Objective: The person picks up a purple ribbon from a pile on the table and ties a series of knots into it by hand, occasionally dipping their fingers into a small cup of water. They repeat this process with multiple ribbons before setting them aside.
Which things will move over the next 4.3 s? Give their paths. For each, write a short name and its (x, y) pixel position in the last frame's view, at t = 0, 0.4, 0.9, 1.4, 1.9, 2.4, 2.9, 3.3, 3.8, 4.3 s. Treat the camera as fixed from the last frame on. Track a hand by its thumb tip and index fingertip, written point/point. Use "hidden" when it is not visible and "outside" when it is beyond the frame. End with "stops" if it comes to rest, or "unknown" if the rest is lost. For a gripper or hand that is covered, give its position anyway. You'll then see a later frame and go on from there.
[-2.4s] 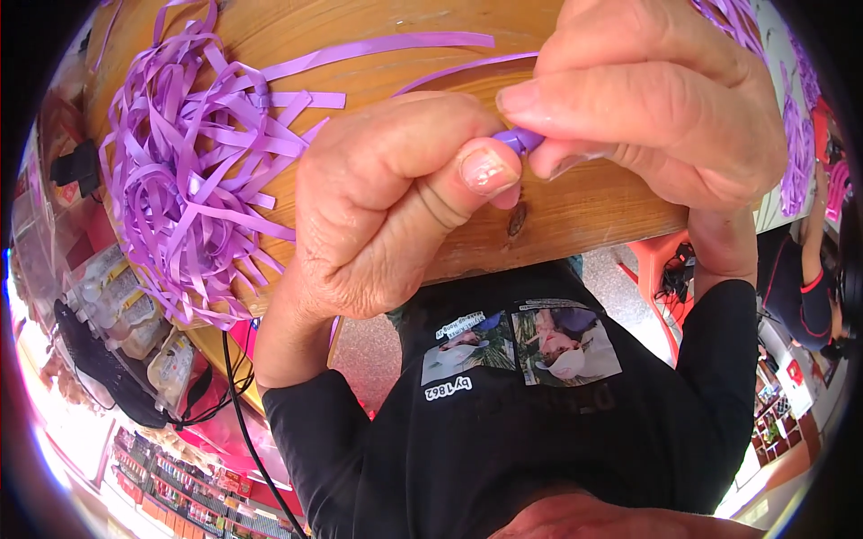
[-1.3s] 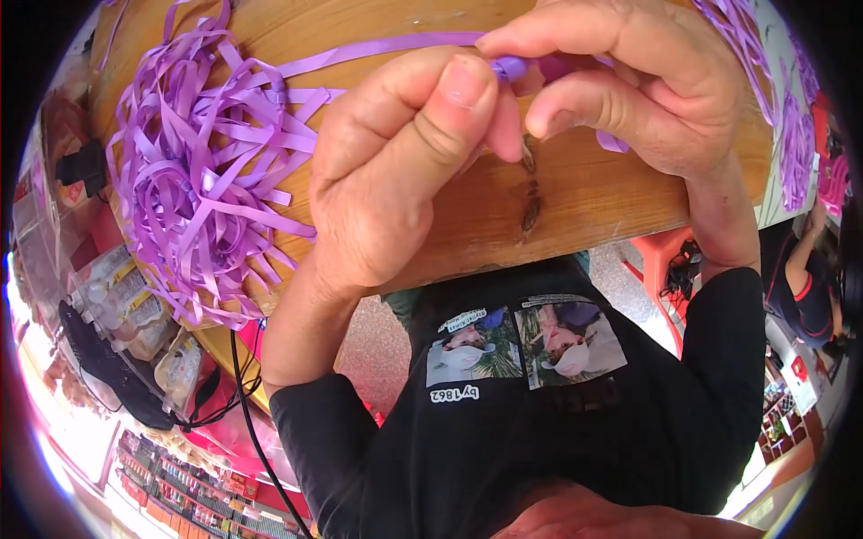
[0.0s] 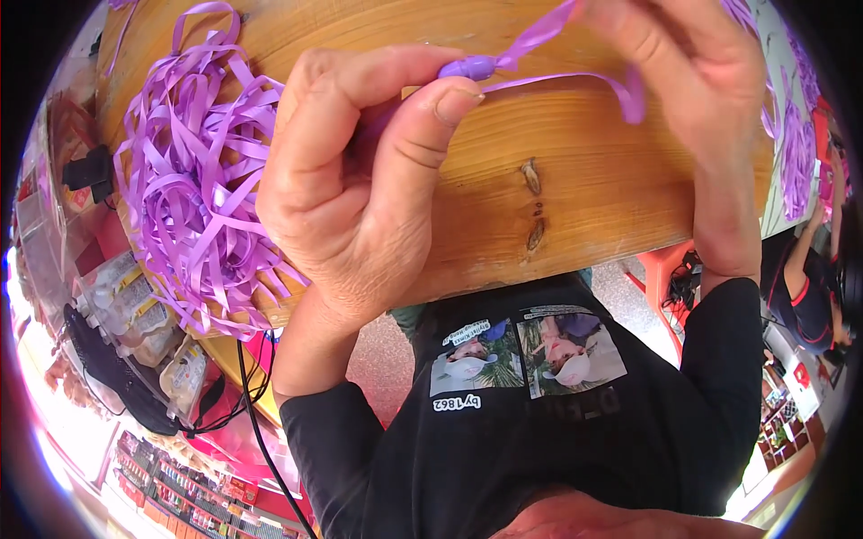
purple ribbon with bead clasp: (472, 67) (485, 102) (511, 98) (523, 140) (526, 172) (542, 126) (538, 128) (527, 131) (542, 191) (537, 197)
left hand: (440, 86)/(436, 66) (484, 121)/(469, 91) (500, 125)/(490, 89) (526, 169)/(499, 133) (538, 210)/(511, 161) (523, 146)/(514, 133) (535, 167)/(509, 128) (517, 147)/(499, 117) (544, 231)/(518, 168) (503, 232)/(515, 196)
right hand: (593, 41)/outside (558, 127)/(527, 54) (568, 125)/(532, 54) (552, 131)/(530, 87) (613, 199)/(606, 154) (557, 156)/(539, 74) (593, 137)/(556, 51) (596, 155)/(575, 110) (558, 213)/(551, 163) (545, 231)/(553, 201)

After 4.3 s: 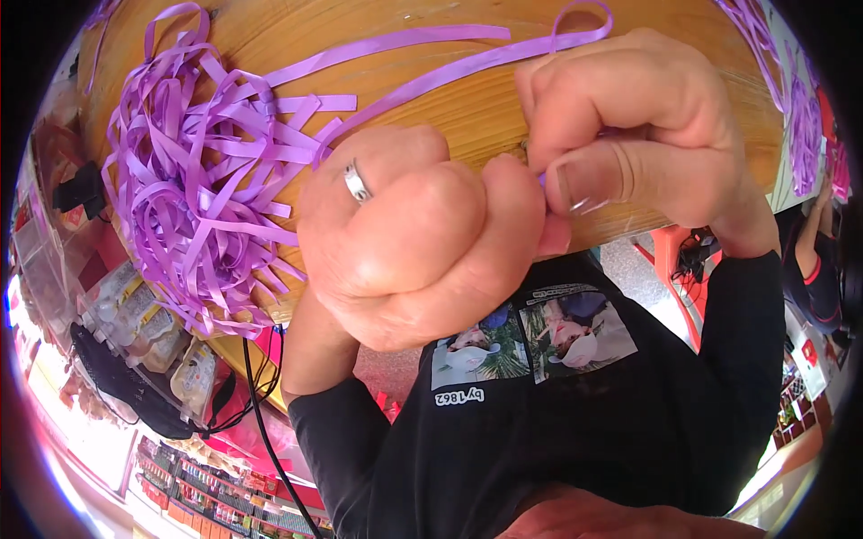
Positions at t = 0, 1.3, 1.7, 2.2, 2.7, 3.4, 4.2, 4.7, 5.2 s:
purple ribbon with bead clasp: (543, 179) (510, 77) (525, 102) (621, 267) (596, 259) (545, 79) hidden hidden hidden
left hand: (507, 217)/(519, 179) (485, 76)/(479, 81) (512, 99)/(499, 98) (619, 294)/(607, 227) (594, 303)/(577, 230) (517, 95)/(519, 67) (497, 89)/(511, 59) (421, 183)/(402, 170) (269, 266)/(241, 265)
right hand: (554, 220)/(562, 184) (555, 112)/(528, 40) (597, 141)/(594, 80) (614, 319)/(636, 222) (631, 312)/(631, 280) (602, 65)/(560, 136) unknown

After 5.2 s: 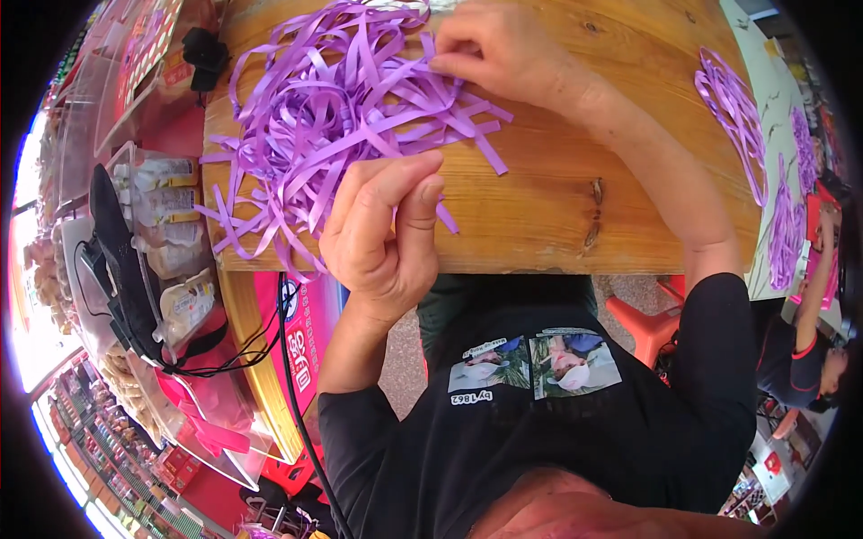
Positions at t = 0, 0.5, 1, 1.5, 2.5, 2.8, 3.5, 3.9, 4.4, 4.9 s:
purple ribbon with bead clasp: (429, 57) (609, 75) (695, 152) (731, 211) (687, 118) (687, 147) (595, 147) (604, 138) (582, 63) (567, 99)
tangled pile of purple ribbons: (324, 121) (324, 121) (324, 121) (343, 94) (305, 44) (294, 44) stops
left hand: (433, 178)/(424, 160) (633, 133)/(609, 91) (699, 322)/(707, 292) (418, 148)/(323, 81) (437, 36)/outside (588, 49)/(576, 61) (580, 71)/(580, 79) (583, 82)/(581, 79) (498, 24)/(496, 23) (503, 49)/(515, 9)
right hand: (435, 68)/(449, 52) (646, 58)/(626, 44) (708, 98)/(701, 75) (780, 163)/(774, 130) (663, 72)/(651, 47) (646, 82)/(634, 36) (606, 113)/(569, 80) (616, 106)/(585, 73) (648, 101)/(619, 98) (660, 99)/(644, 83)

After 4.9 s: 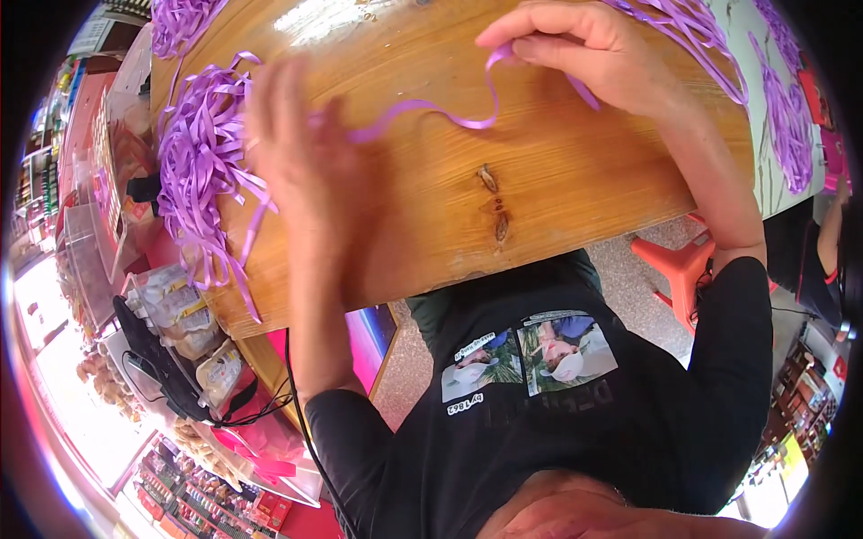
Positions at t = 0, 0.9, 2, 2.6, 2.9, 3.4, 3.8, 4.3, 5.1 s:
purple ribbon with bead clasp: (391, 113) (359, 155) (494, 62) (468, 44) (492, 42) (479, 59) (489, 75) (482, 61) (482, 49)
left hand: (319, 101)/(300, 64) (481, 72)/(470, 32) (476, 74)/(467, 76) (470, 55)/(463, 39) (493, 64)/(489, 49) (478, 71)/(480, 58) (485, 78)/(486, 74) (478, 67)/(472, 56) (474, 63)/(478, 50)
right hand: (504, 43)/(477, 35) (535, 55)/(513, 31) (538, 59)/(529, 47) (528, 79)/(498, 55) (524, 50)/(514, 41) (514, 64)/(490, 37) (540, 78)/(513, 56) (524, 68)/(522, 53) (528, 54)/(524, 36)

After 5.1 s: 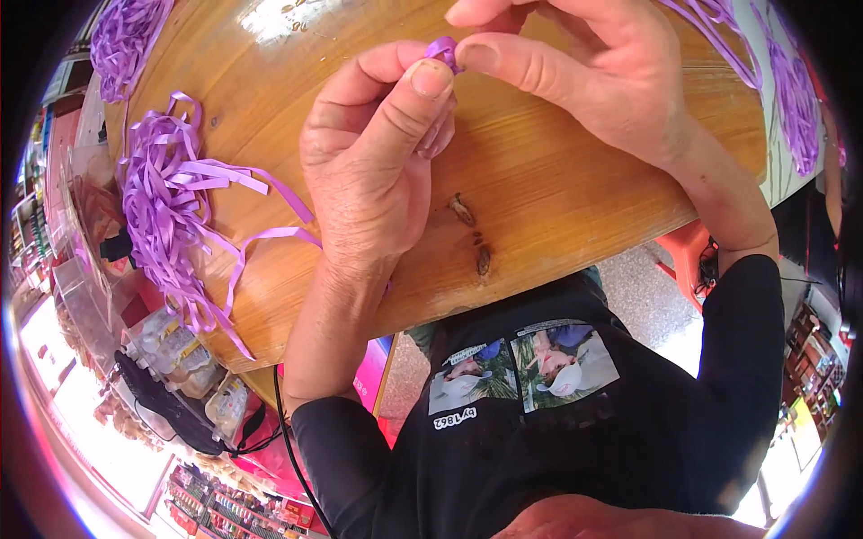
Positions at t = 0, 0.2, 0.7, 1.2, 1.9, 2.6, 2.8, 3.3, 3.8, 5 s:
purple ribbon with bead clasp: (442, 53) (446, 56) (465, 64) (466, 65) (490, 64) (483, 82) (483, 90) (484, 85) (476, 83) (253, 278)
left hand: (434, 71)/(440, 49) (433, 73)/(438, 51) (442, 76)/(454, 67) (423, 71)/(443, 67) (478, 74)/(491, 52) (468, 94)/(471, 82) (474, 92)/(473, 89) (457, 101)/(460, 87) (441, 95)/(446, 82) (372, 3)/(510, 44)
right hand: (513, 59)/(506, 28) (512, 66)/(501, 30) (538, 65)/(519, 49) (501, 79)/(498, 58) (555, 86)/(551, 74) (500, 91)/(458, 31) (524, 90)/(511, 68) (544, 70)/(544, 48) (529, 89)/(502, 37) (463, 48)/(423, 22)

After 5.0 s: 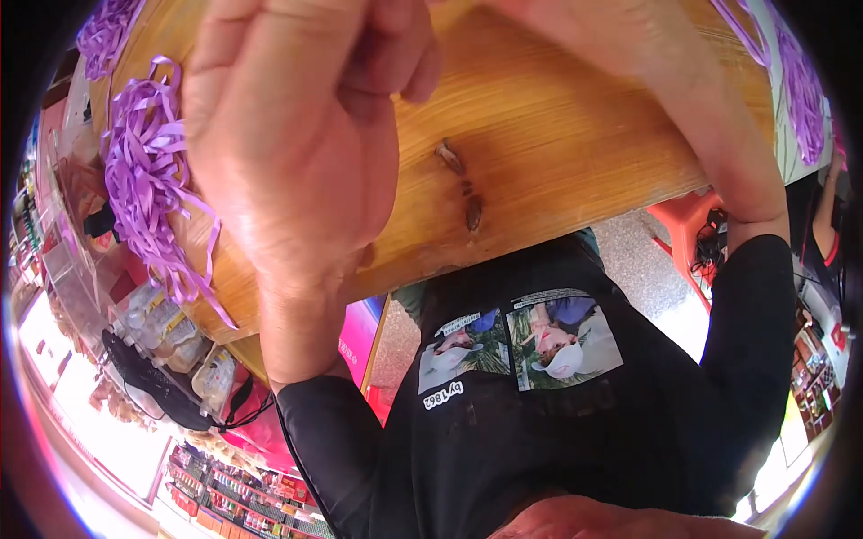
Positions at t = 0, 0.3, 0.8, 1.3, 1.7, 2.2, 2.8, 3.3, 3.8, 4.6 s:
purple ribbon with bead clasp: (202, 209) (286, 88) (413, 11) outside (361, 11) outside outside outside outside (326, 91)
right hand: outside (369, 100)/(332, 89) outside outside outside outside outside outside outside (512, 22)/outside

